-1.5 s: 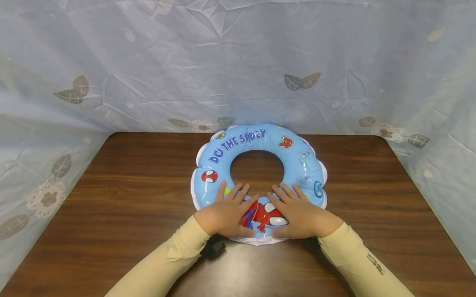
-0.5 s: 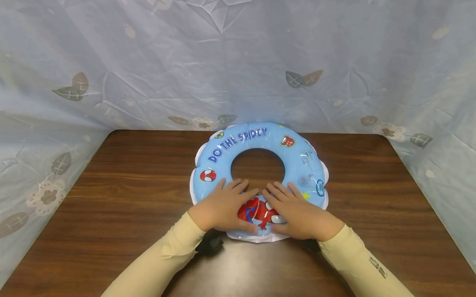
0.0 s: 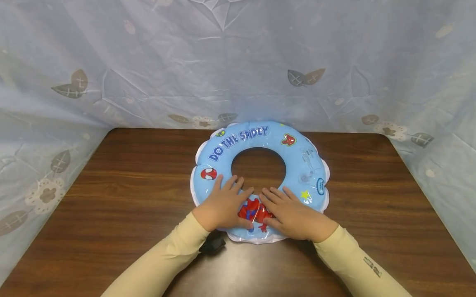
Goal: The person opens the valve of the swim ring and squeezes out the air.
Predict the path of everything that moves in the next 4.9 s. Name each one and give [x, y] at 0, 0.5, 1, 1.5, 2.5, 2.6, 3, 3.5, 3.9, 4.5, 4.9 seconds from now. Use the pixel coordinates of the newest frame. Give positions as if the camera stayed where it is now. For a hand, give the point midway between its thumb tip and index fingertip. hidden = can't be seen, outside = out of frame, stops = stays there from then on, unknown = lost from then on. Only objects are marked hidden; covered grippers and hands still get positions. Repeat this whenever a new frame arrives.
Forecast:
right hand: [261, 209] [261, 211] [261, 211] [261, 210] [271, 212] unknown

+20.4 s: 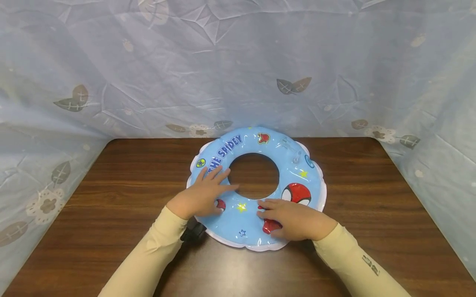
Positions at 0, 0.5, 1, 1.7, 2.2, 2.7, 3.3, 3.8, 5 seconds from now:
left hand: [230, 197] [237, 209] [242, 211] [248, 212] [253, 211] [257, 217] [257, 218] unknown
right hand: [263, 225] [269, 218] [271, 214] [272, 205] [273, 201] [258, 216] [258, 219] unknown

